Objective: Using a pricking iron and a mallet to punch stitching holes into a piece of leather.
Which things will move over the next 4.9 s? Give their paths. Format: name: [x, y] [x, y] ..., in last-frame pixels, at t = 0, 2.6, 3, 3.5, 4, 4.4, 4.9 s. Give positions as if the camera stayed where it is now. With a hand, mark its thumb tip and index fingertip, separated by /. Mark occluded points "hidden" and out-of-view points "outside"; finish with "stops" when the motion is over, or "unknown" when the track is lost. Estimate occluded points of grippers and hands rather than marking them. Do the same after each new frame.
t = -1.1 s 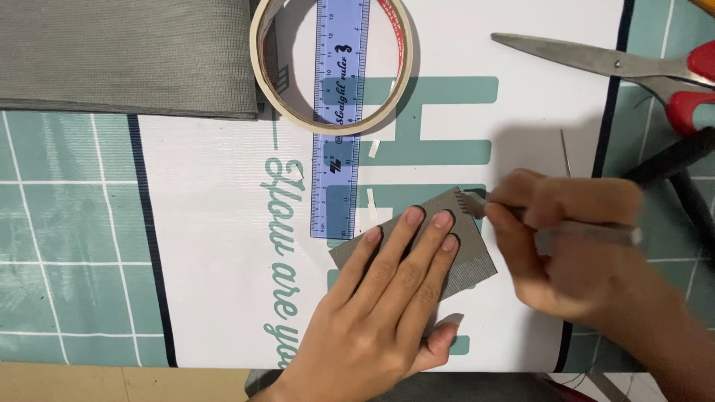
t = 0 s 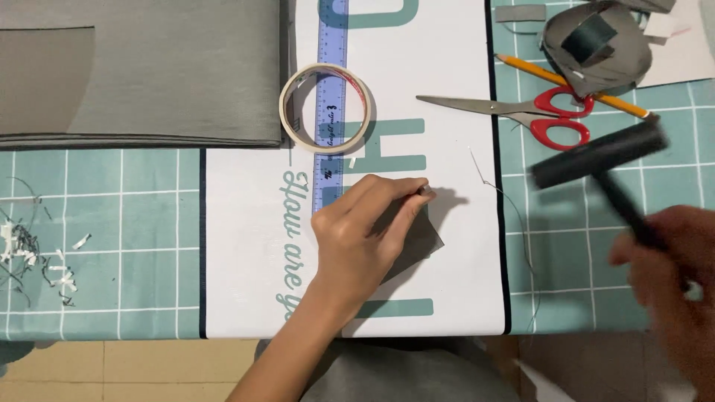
black mallet: [613, 193] [515, 197] [503, 200] [435, 180] [414, 205] [434, 218] [429, 231]
metal pricking iron: [423, 190] [427, 181] [427, 185] [427, 182] [428, 179] [469, 190] [466, 195]
small gray leather piece: [411, 240] [411, 240] [411, 240] [408, 245] [394, 247] [387, 248] [374, 245]
left hand: [425, 193]/[419, 188] [423, 193]/[417, 186] [422, 191]/[417, 188] [404, 190]/[407, 190] [409, 206]/[400, 181] [394, 178]/[406, 185] [381, 164]/[406, 175]
right hand: [628, 241]/[640, 222] [590, 255]/[580, 220] [595, 262]/[572, 228] [433, 181]/[420, 164] [427, 186]/[418, 185] [443, 193]/[437, 204] [463, 216]/[444, 213]

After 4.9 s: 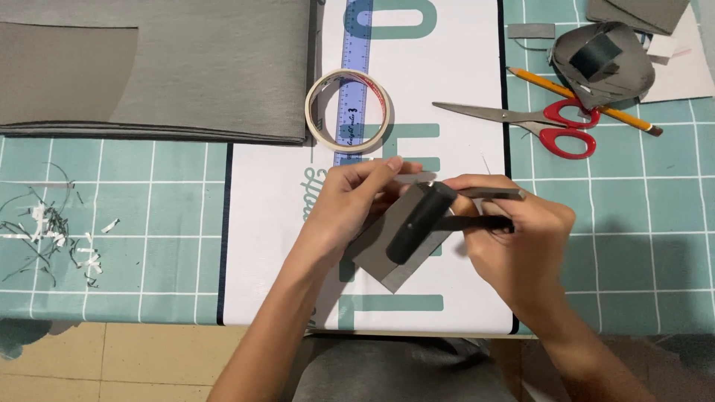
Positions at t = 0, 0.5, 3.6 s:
black mallet: [444, 223] [442, 228] [498, 219]
metal pricking iron: [478, 193] [474, 189] [426, 185]
left hand: [400, 161]/[421, 174] [405, 160]/[408, 170] [426, 198]/[423, 181]
right hand: [474, 214]/[457, 209] [457, 193]/[450, 205] [550, 261]/[545, 229]

